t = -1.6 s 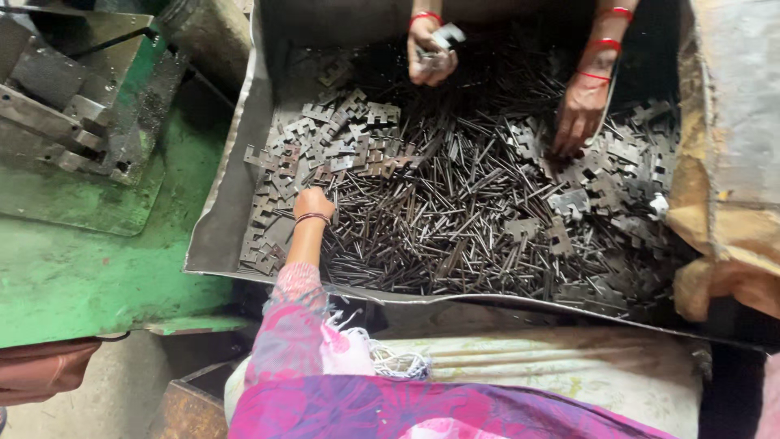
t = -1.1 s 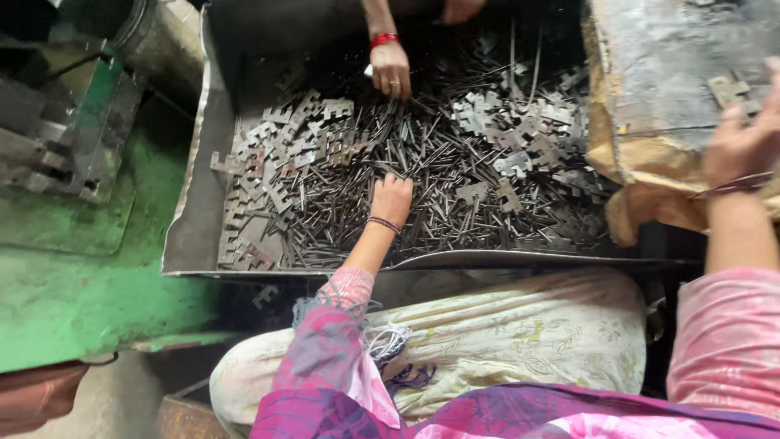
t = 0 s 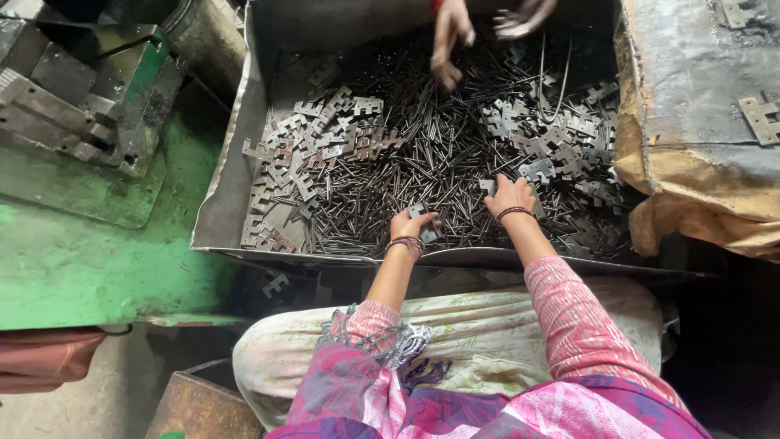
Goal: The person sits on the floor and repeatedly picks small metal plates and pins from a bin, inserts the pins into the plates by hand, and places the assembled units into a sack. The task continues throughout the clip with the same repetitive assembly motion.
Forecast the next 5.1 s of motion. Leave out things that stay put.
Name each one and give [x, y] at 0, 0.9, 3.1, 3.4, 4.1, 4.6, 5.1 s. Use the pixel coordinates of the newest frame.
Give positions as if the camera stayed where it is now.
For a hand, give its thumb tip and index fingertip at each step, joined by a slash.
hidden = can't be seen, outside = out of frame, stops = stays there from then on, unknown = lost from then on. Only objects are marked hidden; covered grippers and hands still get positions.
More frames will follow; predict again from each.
notched metal hinge plate: [423, 221] [435, 232] hidden hidden hidden hidden hidden
notched metal hinge plate: [489, 187] [440, 230] hidden hidden hidden hidden hidden
left hand: [430, 215]/[428, 210] [416, 201]/[431, 213] [309, 191]/[298, 181] [396, 183]/[406, 175] [420, 190]/[424, 188] [432, 187]/[442, 183] [441, 190]/[440, 191]
right hand: [487, 201]/[499, 177] [446, 237]/[423, 211] [641, 174]/[631, 151] [524, 223]/[520, 200] [548, 207]/[548, 196] [532, 205]/[540, 192] [531, 205]/[546, 193]

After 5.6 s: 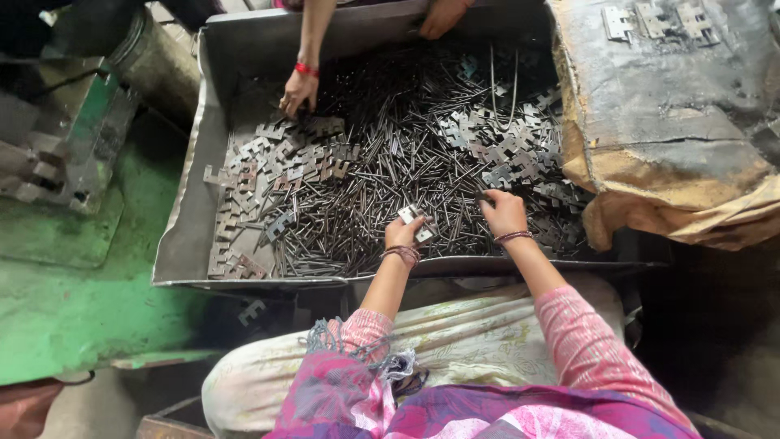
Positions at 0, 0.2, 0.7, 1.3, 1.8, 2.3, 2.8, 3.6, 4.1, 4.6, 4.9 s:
notched metal hinge plate: [416, 223] [415, 223] [407, 220] [415, 222] [420, 225] [416, 226] [423, 223] [519, 174] hidden hidden hidden
notched metal hinge plate: [485, 198] [475, 202] [449, 211] [417, 223] [435, 202] [416, 226] [426, 223] [523, 175] hidden hidden hidden
left hand: [422, 218]/[422, 213] [419, 216]/[421, 211] [402, 210]/[415, 210] [407, 212]/[413, 218] [411, 215]/[422, 212] [404, 207]/[429, 212] [419, 217]/[427, 212] [501, 163]/[510, 167] [359, 190]/[361, 183] [296, 245]/[280, 234] [320, 198]/[316, 193]
right hand: [482, 200]/[484, 191] [447, 208]/[445, 199] [416, 231]/[412, 216] [420, 231]/[417, 212] [446, 205]/[440, 193] [424, 235]/[420, 234] [433, 225]/[427, 205] [516, 185]/[514, 165] unknown

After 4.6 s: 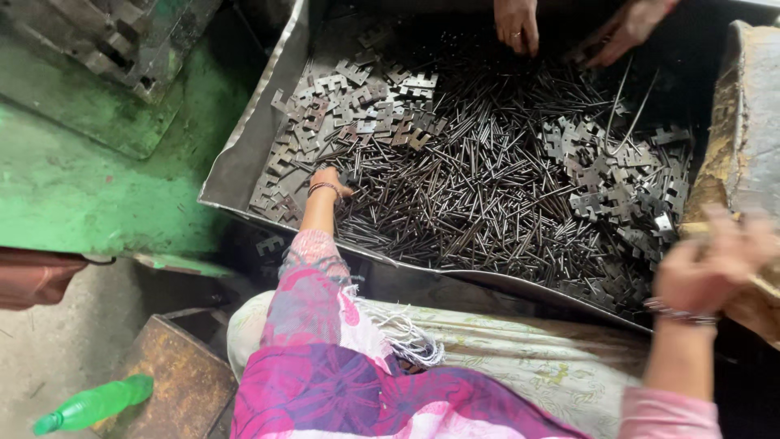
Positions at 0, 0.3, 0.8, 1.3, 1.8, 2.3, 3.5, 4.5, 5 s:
notched metal hinge plate: hidden [397, 144] [423, 168] [451, 194] [465, 219] [462, 222] [470, 208] [476, 206] [707, 158]
notched metal hinge plate: hidden hidden hidden hidden [575, 191] [581, 199] [476, 213] [480, 206] [710, 161]
left hand: [348, 191]/[335, 174] [391, 153]/[388, 146] [442, 176]/[437, 177] [463, 196]/[463, 183] [473, 210]/[473, 206] [471, 211]/[465, 200] [459, 187]/[474, 190] [475, 193]/[485, 184] [636, 159]/[621, 135]

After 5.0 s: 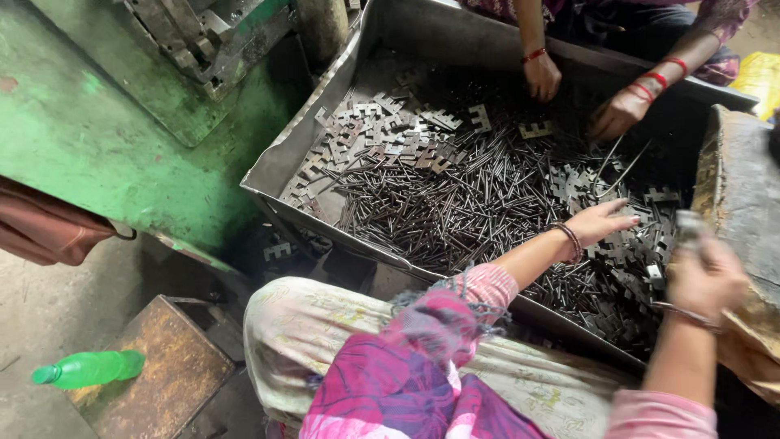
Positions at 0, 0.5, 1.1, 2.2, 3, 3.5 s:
notched metal hinge plate: [689, 228] outside [776, 284] hidden hidden hidden
notched metal hinge plate: [691, 230] outside outside hidden hidden hidden
notched metal hinge plate: [590, 254] [590, 254] [590, 254] [590, 254] [579, 253] [514, 252]
left hand: [632, 219]/[618, 202] [430, 184]/[436, 180] [436, 173]/[436, 172] [498, 253]/[504, 246] [490, 251]/[498, 245] [494, 247]/[505, 246]
right hand: [689, 246]/[690, 240] [770, 290]/[774, 274] [500, 245]/[497, 227] [521, 273]/[511, 256] [574, 260]/[577, 260] [524, 263]/[525, 245]

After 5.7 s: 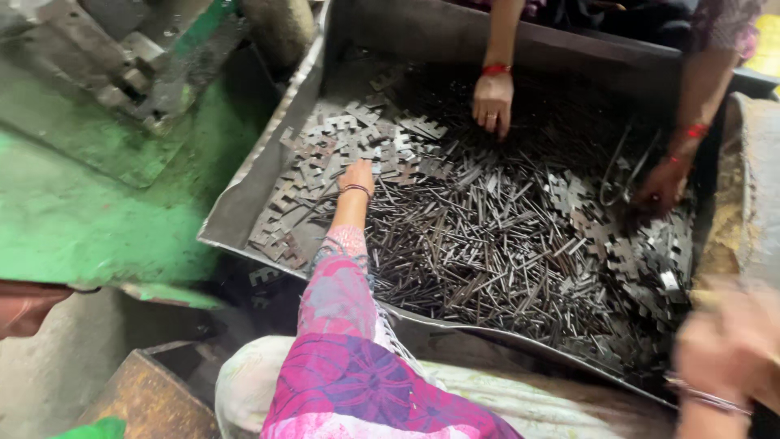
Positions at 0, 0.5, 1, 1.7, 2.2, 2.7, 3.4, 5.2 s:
notched metal hinge plate: hidden hidden [432, 207] [562, 301] [510, 248] [501, 264] [505, 273] [532, 273]
notched metal hinge plate: hidden hidden hidden hidden hidden [623, 231] [588, 242] [540, 277]
left hand: [365, 175]/[366, 167] [368, 188]/[365, 175] [433, 194]/[435, 194] [551, 267]/[557, 268] [507, 234]/[513, 229] [491, 248]/[501, 247] [504, 263]/[509, 257] [532, 277]/[529, 269]
right hand: [673, 308]/[677, 288] [491, 267]/[486, 250] [534, 273]/[537, 266] [596, 329]/[608, 312] [676, 303]/[682, 284] [621, 244]/[626, 240] [584, 253]/[594, 238] [544, 293]/[546, 270]

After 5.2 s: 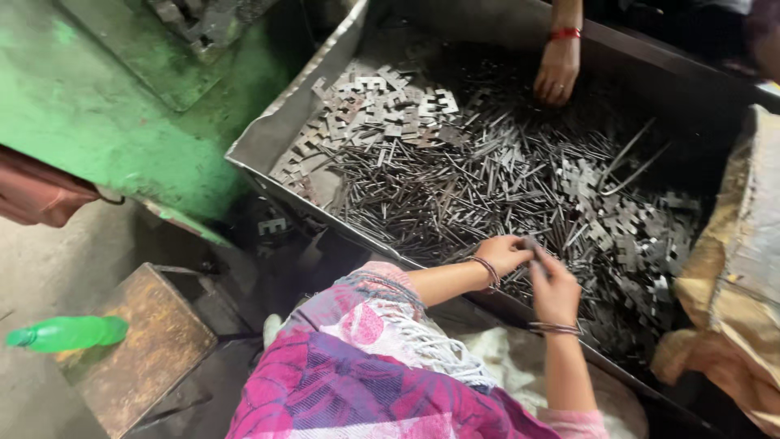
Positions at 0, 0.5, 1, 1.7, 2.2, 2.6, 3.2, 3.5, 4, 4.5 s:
notched metal hinge plate: hidden hidden [319, 133] [408, 177] [505, 225] [500, 238] [486, 238] stops
notched metal hinge plate: hidden hidden hidden hidden hidden hidden [587, 231] [538, 237] [497, 240] [494, 241]
left hand: [528, 252]/[526, 247] [348, 157]/[347, 155] [319, 149]/[314, 138] [451, 194]/[458, 191] [499, 240]/[497, 212] [494, 242]/[497, 229] [485, 240]/[488, 228] [486, 235]/[492, 227] stops

